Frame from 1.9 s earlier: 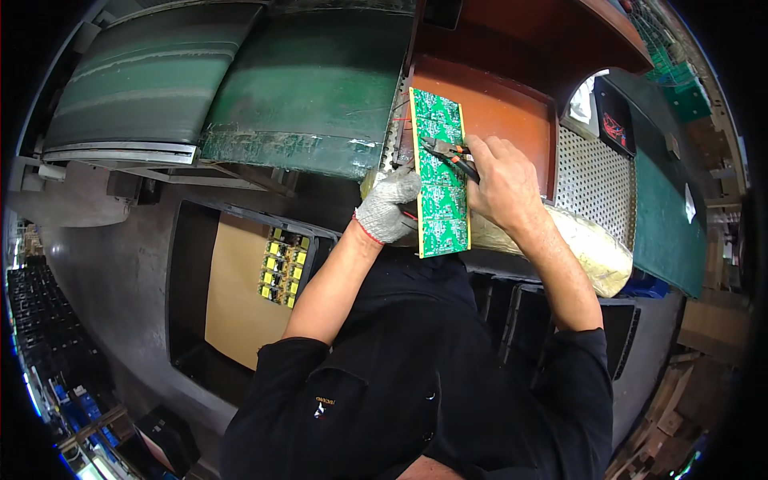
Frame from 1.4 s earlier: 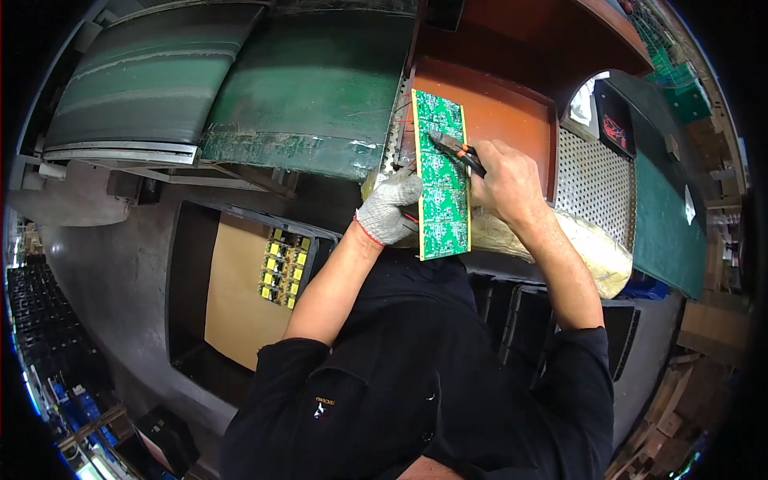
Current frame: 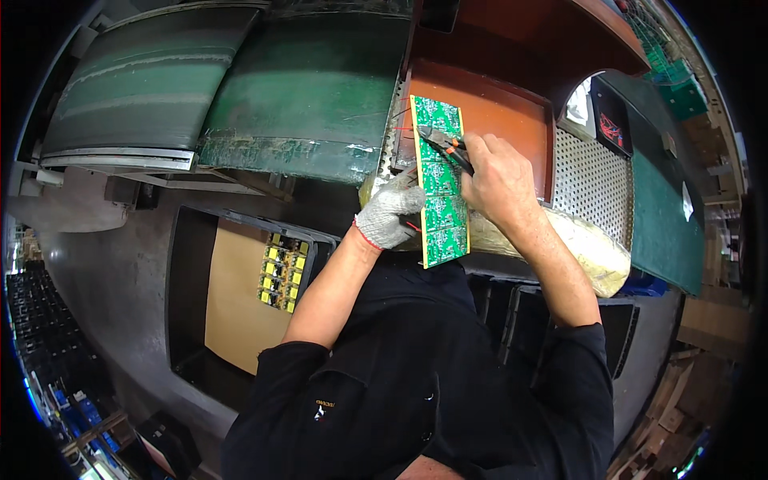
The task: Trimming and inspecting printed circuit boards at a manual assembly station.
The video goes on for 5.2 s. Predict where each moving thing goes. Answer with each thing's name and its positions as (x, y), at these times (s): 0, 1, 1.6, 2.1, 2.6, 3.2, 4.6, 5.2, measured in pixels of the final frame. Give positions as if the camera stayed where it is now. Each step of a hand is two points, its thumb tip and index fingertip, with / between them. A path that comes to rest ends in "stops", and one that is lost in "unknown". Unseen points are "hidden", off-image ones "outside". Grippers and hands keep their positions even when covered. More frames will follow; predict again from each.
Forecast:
black and orange side cutters: (449, 148) (486, 138) (484, 146) (455, 137) (456, 141) (459, 136) (458, 126) (455, 121)
left hand: (428, 200)/(441, 162) (412, 201)/(430, 162) (408, 199)/(434, 164) (422, 197)/(438, 158) (426, 193)/(438, 154) (421, 193)/(437, 161) (426, 199)/(443, 167) (426, 208)/(449, 169)
right hand: (477, 166)/(469, 134) (500, 155)/(500, 132) (503, 163)/(497, 140) (475, 157)/(472, 131) (477, 164)/(475, 141) (479, 156)/(477, 134) (476, 145)/(478, 132) (479, 139)/(481, 128)

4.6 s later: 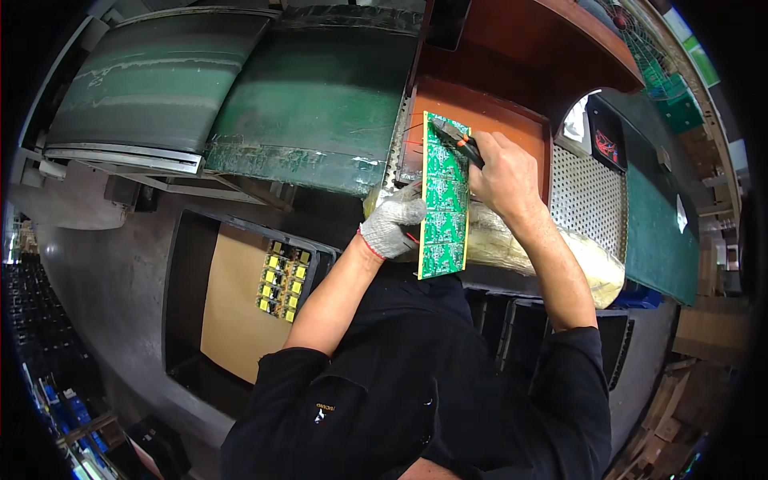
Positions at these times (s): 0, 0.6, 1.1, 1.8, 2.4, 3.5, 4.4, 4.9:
green circuit board panel with yellow transformers: (445, 196) (443, 199) (220, 268) (247, 268) (255, 266) hidden (257, 281) (257, 281)
green circuit board panel with yellow transformers: hidden hidden hidden hidden hidden (602, 359) (566, 330) (560, 346)
black and orange side cutters: (461, 142) (458, 137) (528, 165) (516, 189) (506, 199) hidden hidden (581, 375)
left hand: (429, 210)/(446, 180) (429, 219)/(451, 182) (229, 280)/(239, 240) (265, 276)/(245, 251) (267, 260)/(249, 249) (474, 228)/(501, 208) (447, 236)/(450, 212) (457, 234)/(464, 200)
right hand: (478, 160)/(480, 147) (480, 154)/(482, 143) (526, 175)/(529, 159) (514, 199)/(521, 181) (510, 211)/(511, 191) (588, 310)/(598, 306) (581, 364)/(582, 354) (573, 368)/(573, 365)

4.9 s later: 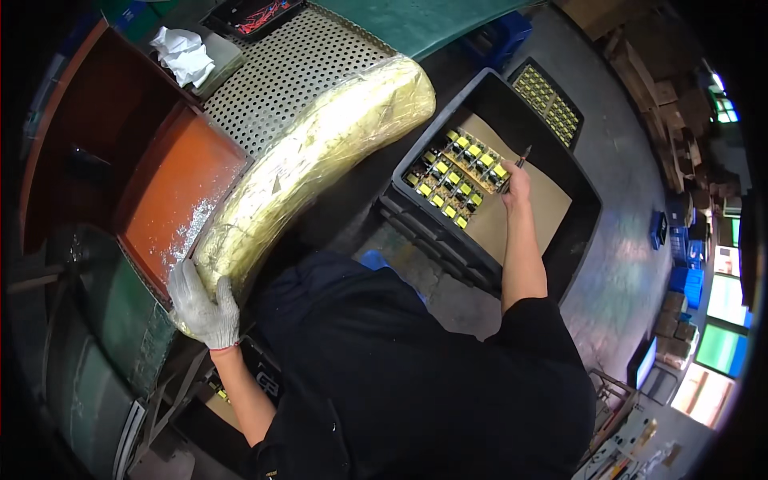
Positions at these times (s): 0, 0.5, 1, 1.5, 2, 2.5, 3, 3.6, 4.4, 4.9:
green circuit board panel with yellow transformers: (476, 160) (460, 126) (191, 232) (149, 311) (154, 301) (169, 266) (161, 243) (163, 266) (163, 273) (162, 274)
black and orange side cutters: (522, 161) (561, 113) (145, 172) (502, 153) (510, 178) (530, 142) (269, 83) (209, 127) (224, 253) (217, 226)
left hand: (222, 276)/(190, 260) (247, 266)/(194, 240) (226, 269)/(155, 246) (142, 348)/(149, 281) (141, 339)/(152, 271) (153, 303)/(155, 269) (160, 269)/(160, 256) (160, 297)/(161, 277) (140, 309)/(140, 268) (140, 310)/(141, 269)
right hand: (506, 165)/(504, 162) (524, 130)/(522, 116) (164, 237)/(184, 187) (495, 159)/(500, 155) (509, 189)/(515, 183) (514, 148)/(517, 146) (262, 97)/(259, 87) (206, 135)/(196, 127) (237, 242)/(215, 239) (236, 225)/(218, 220)

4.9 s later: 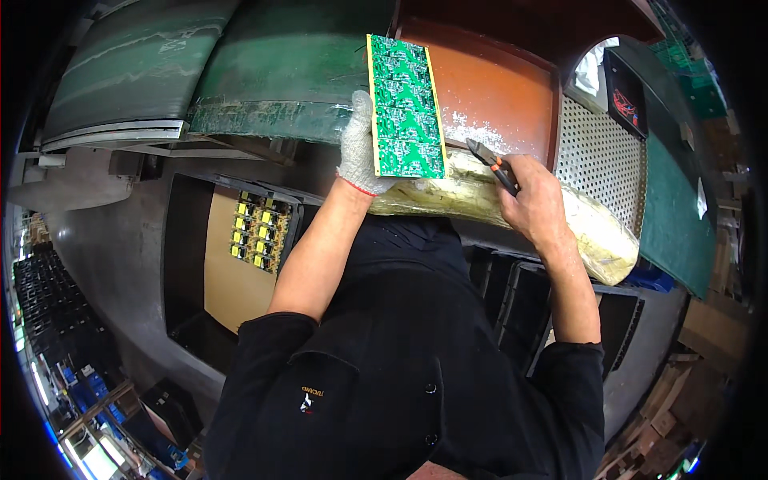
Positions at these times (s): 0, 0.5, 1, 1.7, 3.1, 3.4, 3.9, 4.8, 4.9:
green circuit board panel with yellow transformers: (406, 108) (400, 124) (402, 126) (405, 125) hidden (406, 123) stops
black and orange side cutters: (496, 166) (492, 163) (490, 151) (484, 134) (478, 132) (479, 132) (480, 134) (466, 131) (470, 128)
left hand: (354, 94)/(404, 81) (349, 115)/(398, 99) (351, 118)/(398, 98) (358, 111)/(407, 98) unknown
right hand: (506, 187)/(505, 167) (501, 175)/(500, 158) (499, 160)/(498, 140) (492, 147)/(490, 132) (486, 143)/(486, 127) (488, 143)/(488, 127) (490, 152)/(489, 139) (484, 155)/(482, 131) (482, 153)/(480, 130)

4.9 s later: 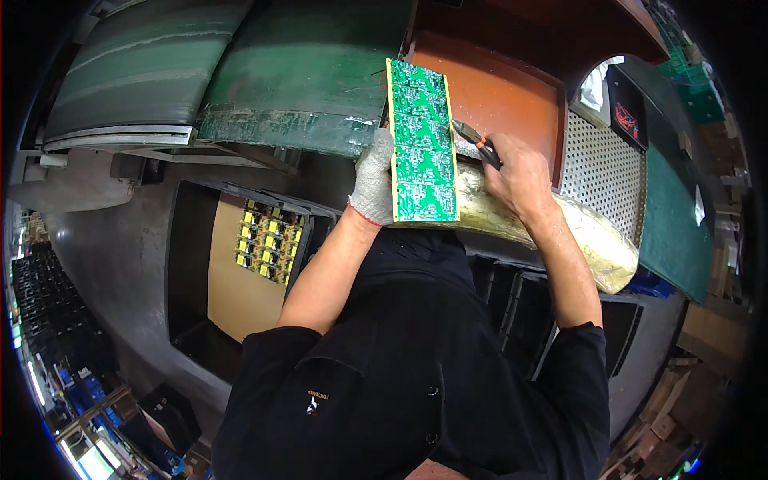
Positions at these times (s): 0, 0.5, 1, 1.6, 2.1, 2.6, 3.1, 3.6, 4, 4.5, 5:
black and orange side cutters: (480, 144) (467, 146) (478, 141) (478, 136) (486, 131) (481, 121) (484, 127) (486, 121) (484, 119) (487, 118) (485, 124)
left hand: (381, 130)/(418, 119) (389, 137)/(419, 122) (385, 133)/(415, 119) (381, 137)/(417, 125) (382, 140)/(419, 126) (388, 145)/(417, 129) (384, 145)/(413, 129) (389, 148)/(418, 129) (396, 155)/(419, 136) (396, 158)/(420, 138) (390, 153)/(418, 134)
right hand: (491, 168)/(490, 146) (489, 171)/(488, 150) (496, 165)/(494, 145) (499, 154)/(494, 128) (503, 153)/(498, 130) (501, 143)/(497, 123) (502, 151)/(501, 129) (502, 141)/(501, 123) (506, 142)/(502, 114) (509, 135)/(505, 108) (503, 140)/(505, 123)

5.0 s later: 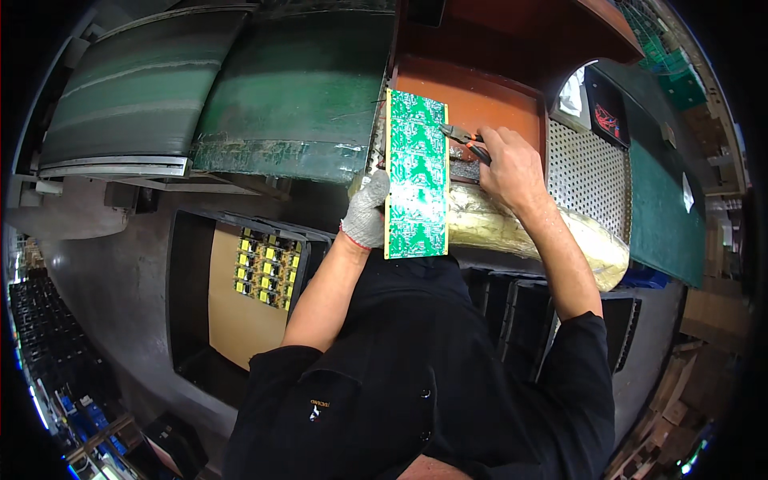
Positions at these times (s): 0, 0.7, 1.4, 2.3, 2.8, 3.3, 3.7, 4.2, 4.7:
black and orange side cutters: (469, 143) (470, 126) (478, 146) (449, 179) (447, 180) (443, 178) (441, 177) (442, 177) (441, 168)
left hand: (380, 178)/(406, 157) (385, 183)/(408, 162) (381, 159)/(408, 144) (381, 165)/(405, 145) (390, 170)/(408, 146) (384, 163)/(411, 143) (388, 164)/(411, 147) stops
right hand: (487, 156)/(489, 140) (488, 140)/(489, 131) (485, 161)/(482, 143) (469, 195)/(465, 172) (466, 196)/(471, 185) (466, 188)/(461, 167) (465, 189)/(459, 167) (464, 192)/(455, 167) (465, 185)/(457, 163)

